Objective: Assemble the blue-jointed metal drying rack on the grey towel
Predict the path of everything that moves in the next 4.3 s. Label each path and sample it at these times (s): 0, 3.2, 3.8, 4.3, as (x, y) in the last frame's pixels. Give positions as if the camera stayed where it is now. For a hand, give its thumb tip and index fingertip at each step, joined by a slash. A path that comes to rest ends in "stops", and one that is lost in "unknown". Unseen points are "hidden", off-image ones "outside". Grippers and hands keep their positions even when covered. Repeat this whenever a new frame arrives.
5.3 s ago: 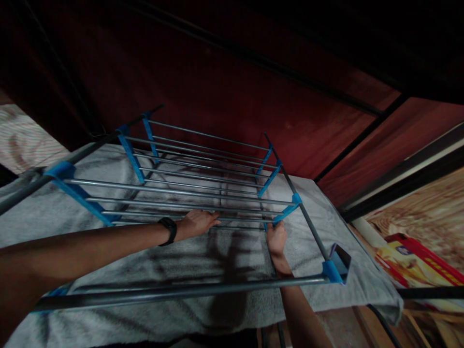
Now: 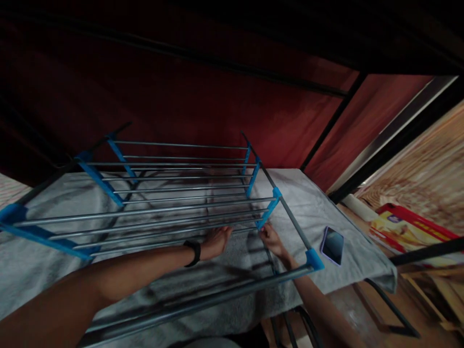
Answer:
metal drying rack with blue joints: (185, 213) (190, 225) (175, 227) (160, 231)
left hand: (225, 240)/(233, 236) (206, 264)/(214, 254) outside (75, 274)/(87, 257)
right hand: (260, 233)/(262, 232) (250, 235)/(254, 229) unknown

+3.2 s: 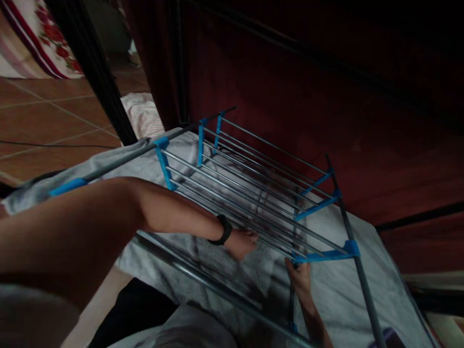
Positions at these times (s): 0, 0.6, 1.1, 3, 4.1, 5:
metal drying rack with blue joints: (243, 213) (245, 213) (230, 207) (239, 205) (236, 206) (236, 211)
left hand: (243, 256)/(253, 254) (55, 93)/(80, 85) (166, 198)/(174, 191) (180, 196)/(180, 194) stops

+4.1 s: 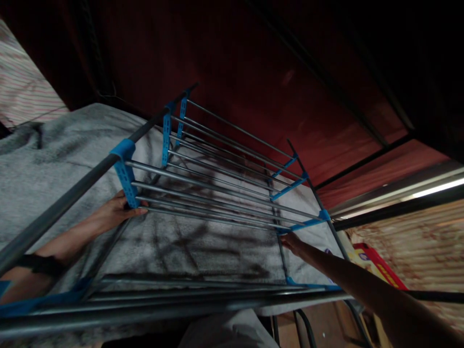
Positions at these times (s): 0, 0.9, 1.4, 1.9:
right hand: (288, 237)/(284, 241) (284, 238)/(282, 236) (281, 237)/(278, 235) (279, 235)/(276, 233)

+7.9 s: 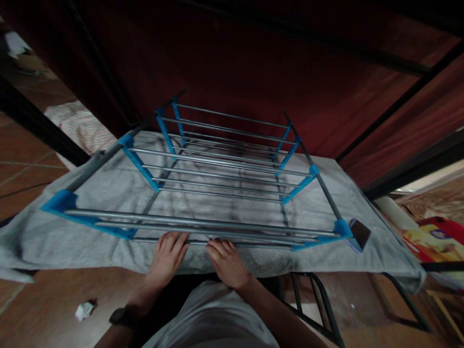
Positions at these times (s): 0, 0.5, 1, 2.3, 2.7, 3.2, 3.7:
metal drying rack with blue joints: (221, 184) (232, 185) (219, 184) (212, 181) (212, 182) (214, 180) (216, 176)
left hand: (188, 246)/(191, 234) (158, 251)/(161, 244) (131, 242)/(127, 228) (128, 231)/(131, 231) (129, 231)/(131, 230) (133, 230)/(136, 230) (138, 230)/(136, 225)
right hand: (213, 258)/(207, 249) (212, 246)/(203, 236) (202, 247)/(198, 238) (207, 247)/(203, 238) (207, 248)/(199, 236) stops

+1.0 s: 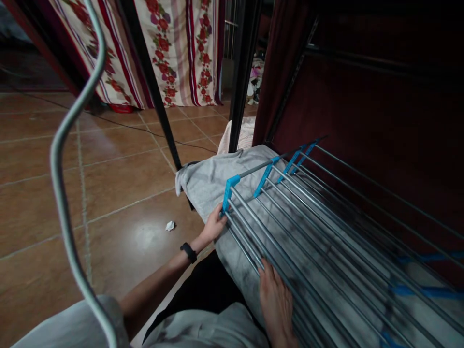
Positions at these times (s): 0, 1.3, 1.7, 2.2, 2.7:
metal drying rack with blue joints: (323, 237) (316, 228) (315, 228) (317, 227) (322, 225)

